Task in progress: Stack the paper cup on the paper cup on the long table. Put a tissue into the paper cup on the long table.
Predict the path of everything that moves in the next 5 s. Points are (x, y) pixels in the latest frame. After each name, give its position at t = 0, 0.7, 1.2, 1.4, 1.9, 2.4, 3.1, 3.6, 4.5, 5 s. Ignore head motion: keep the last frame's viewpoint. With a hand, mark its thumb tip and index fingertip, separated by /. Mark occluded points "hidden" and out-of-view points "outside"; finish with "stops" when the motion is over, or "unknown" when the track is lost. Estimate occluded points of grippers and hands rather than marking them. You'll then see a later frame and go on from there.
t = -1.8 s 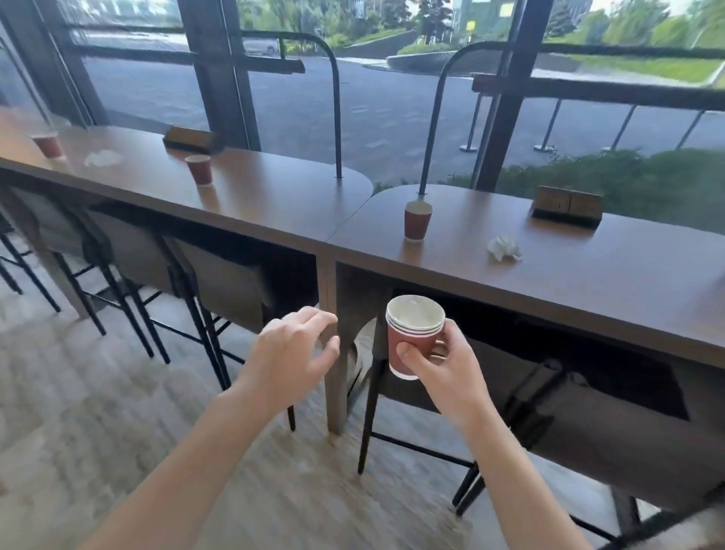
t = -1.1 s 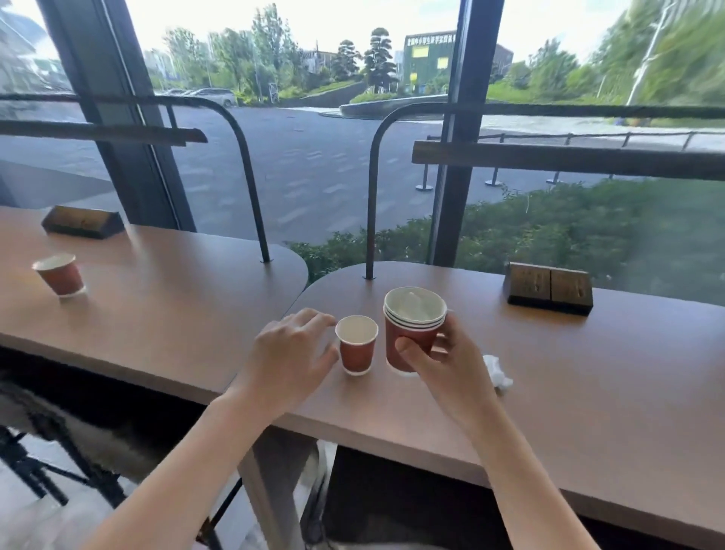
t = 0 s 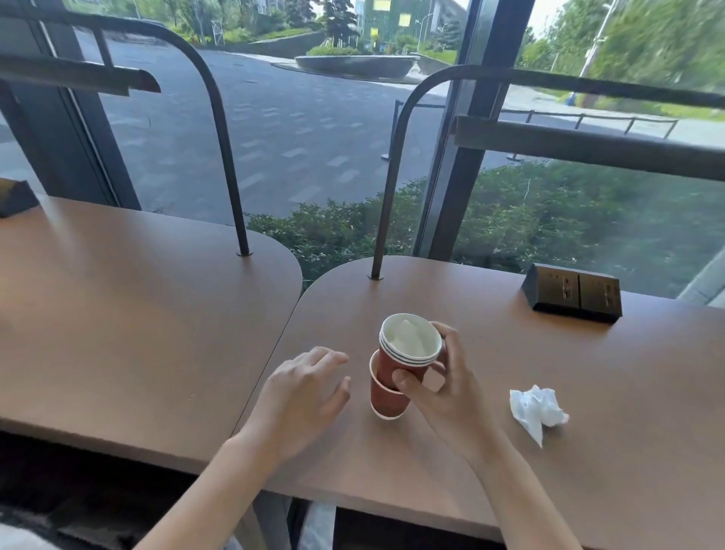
stack of red paper cups: (408, 349) (395, 376) (399, 373) (398, 373) (489, 365) (635, 413) (618, 405) (624, 414) (536, 401) (269, 445)
red paper cup: (387, 395) (387, 395) (390, 398) (391, 400) (475, 392) (613, 440) (598, 432) (604, 438) (521, 428) (276, 474)
crumpled white tissue: (537, 412) (537, 412) (537, 412) (537, 412) (537, 412) (537, 409) (540, 349) (601, 389) (508, 381) (266, 410)
left hand: (344, 381)/(344, 365) (344, 384)/(344, 368) (348, 387)/(348, 369) (347, 390)/(346, 374) (419, 386)/(418, 369) (552, 417)/(556, 388) (567, 370)/(566, 356) (632, 401)/(623, 399) (490, 387)/(479, 378) (155, 493)/(151, 462)
right hand: (398, 378)/(418, 333) (382, 398)/(402, 355) (380, 406)/(410, 351) (380, 406)/(400, 365) (469, 396)/(493, 358) (604, 438)/(638, 405) (595, 432)/(620, 395) (600, 441)/(618, 393) (517, 436)/(541, 391) (259, 500)/(262, 435)

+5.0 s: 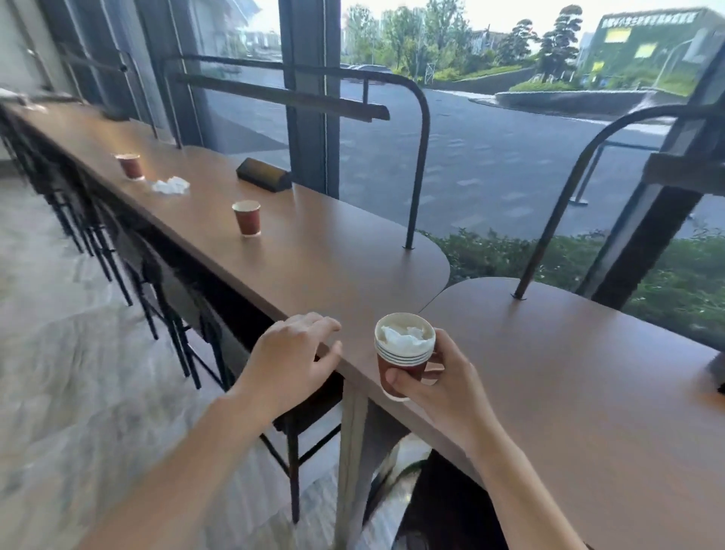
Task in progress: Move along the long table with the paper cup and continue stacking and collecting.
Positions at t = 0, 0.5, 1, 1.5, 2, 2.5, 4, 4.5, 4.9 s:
stack of red paper cups: (404, 348) (96, 351) (43, 271) outside (73, 187) (182, 172) (244, 194) (245, 204) (243, 207)
red paper cup: (400, 375) (95, 380) (46, 291) (1, 249) (70, 200) (175, 184) (237, 202) hidden hidden
crumpled white tissue: (403, 338) (140, 344) (68, 279) (23, 246) (108, 202) (225, 194) (289, 222) (288, 233) (284, 236)
left hand: (338, 343)/(337, 329) (24, 359)/(33, 345) outside outside (39, 192)/(48, 189) (166, 185)/(173, 183) (222, 199)/(231, 203) stops
right hand: (389, 378)/(402, 340) (82, 386)/(94, 347) (32, 292)/(43, 268) outside (62, 201)/(74, 181) (165, 181)/(188, 170) (235, 203)/(250, 187) (231, 210)/(253, 201) (229, 215)/(250, 203)

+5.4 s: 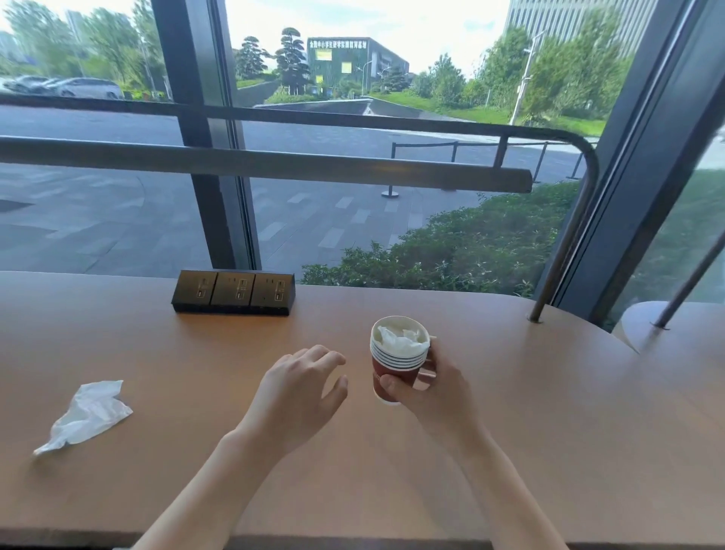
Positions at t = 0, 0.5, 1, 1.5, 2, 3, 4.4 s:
stack of red paper cups: (399, 350) (326, 370) outside outside outside outside outside
red paper cup: (394, 380) (325, 402) outside outside outside outside outside
crumpled white tissue: (399, 340) (324, 359) outside outside outside outside outside
left hand: (343, 378)/(342, 367) (273, 418)/(270, 405) outside unknown
right hand: (383, 385)/(401, 349) (312, 410)/(327, 364) outside outside outside outside outside

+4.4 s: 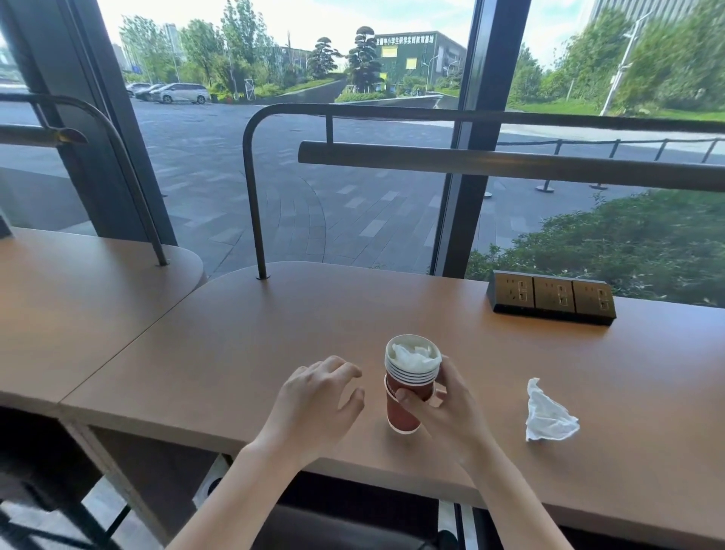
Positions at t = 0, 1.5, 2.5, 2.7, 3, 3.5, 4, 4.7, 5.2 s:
stack of red paper cups: (411, 367) (485, 342) (637, 399) (629, 396) (624, 388) (625, 389) (602, 394) (576, 387) (513, 387)
red paper cup: (402, 411) (475, 372) (622, 432) (615, 429) (609, 420) (610, 420) (590, 423) (571, 417) (506, 419)
crumpled white tissue: (413, 357) (486, 332) (638, 385) (630, 383) (627, 373) hidden hidden hidden hidden
crumpled white tissue: (547, 416) (547, 416) (547, 420) (545, 400) (582, 348) (635, 364) (607, 379) (574, 372) (512, 372)
left hand: (361, 386)/(361, 374) (426, 359)/(421, 352) (547, 419)/(552, 411) (545, 400)/(552, 397) (582, 352)/(577, 343) (645, 366)/(622, 368) (620, 380)/(617, 404) (574, 379)/(572, 387) (461, 377)/(450, 360)
right hand: (396, 395)/(411, 358) (466, 369)/(490, 339) (616, 422)/(636, 388) (614, 420)/(626, 386) (612, 414)/(620, 376) (608, 417)/(620, 372) (575, 417)/(593, 378) (554, 415)/(570, 370) (496, 416)/(511, 373)

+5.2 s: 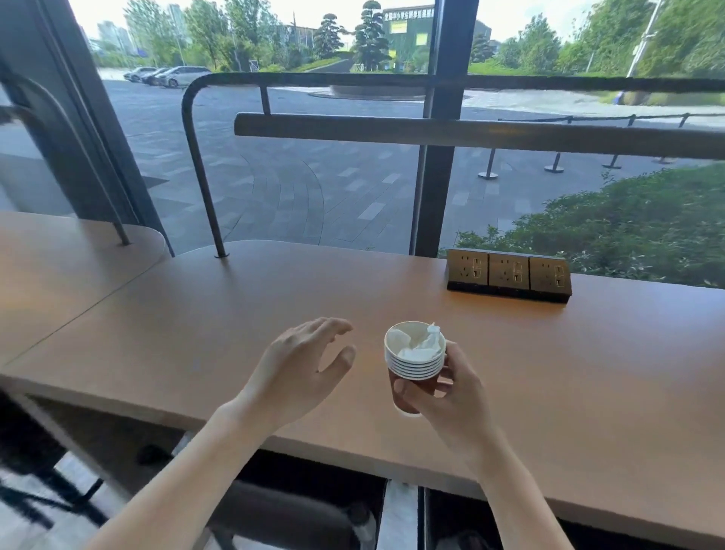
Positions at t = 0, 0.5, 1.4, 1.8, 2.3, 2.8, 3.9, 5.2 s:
stack of red paper cups: (415, 359) (198, 379) outside hidden hidden hidden hidden outside
red paper cup: (412, 392) (202, 417) outside hidden hidden hidden hidden outside
crumpled white tissue: (419, 345) (172, 368) outside hidden hidden hidden hidden hidden
left hand: (352, 348)/(353, 332) (96, 396)/(107, 384) unknown
right hand: (395, 388)/(415, 346) (182, 423)/(194, 371) outside unknown

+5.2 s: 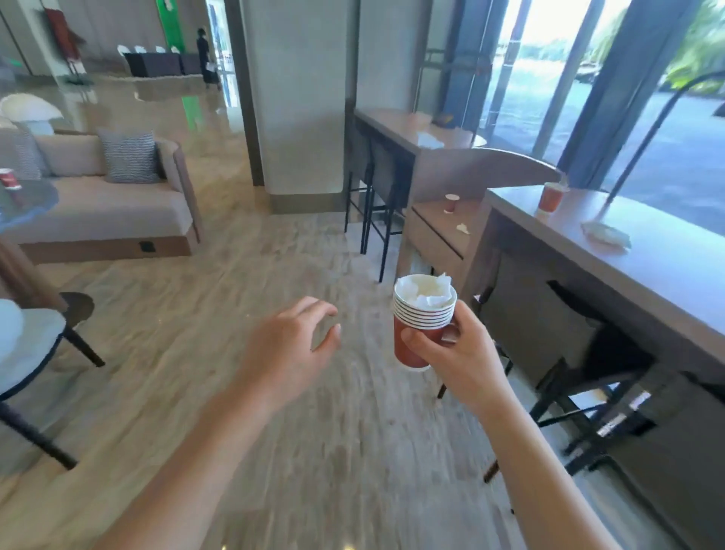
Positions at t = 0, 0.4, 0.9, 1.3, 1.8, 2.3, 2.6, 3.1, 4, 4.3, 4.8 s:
stack of red paper cups: (423, 313) (477, 249) (512, 192) (549, 191) (611, 201) (651, 212) (660, 219) (656, 212) (659, 201) (664, 208) (658, 208)
red paper cup: (417, 345) (466, 271) (502, 208) (536, 204) (595, 212) (635, 221) (642, 227) (640, 220) (646, 208) (650, 215) (644, 216)
crumpled white tissue: (427, 294) (484, 235) (520, 181) (557, 182) (621, 195) (660, 208) (670, 214) (667, 207) hidden hidden hidden
crumpled white tissue: (606, 235) (606, 235) (606, 235) (606, 235) (606, 235) (613, 237) (613, 243) (629, 223) (679, 200) (686, 196) (678, 201)
left hand: (337, 327)/(335, 319) (412, 242)/(415, 238) (464, 193)/(465, 194) (502, 189)/(504, 191) (577, 194)/(582, 195) (613, 216)/(616, 216) (615, 229)/(629, 222) (618, 210)/(623, 209) (677, 184)/(662, 193) (680, 177)/(679, 182) (664, 186)/(666, 189)
right hand: (404, 333)/(422, 300) (456, 261)/(479, 240) (495, 201)/(514, 186) (530, 195)/(553, 186) (589, 201)/(618, 202) (629, 214)/(653, 212) (637, 223)/(661, 216) (636, 216)/(658, 209) (634, 200)/(655, 198) (641, 210)/(663, 203) (635, 210)/(658, 203)

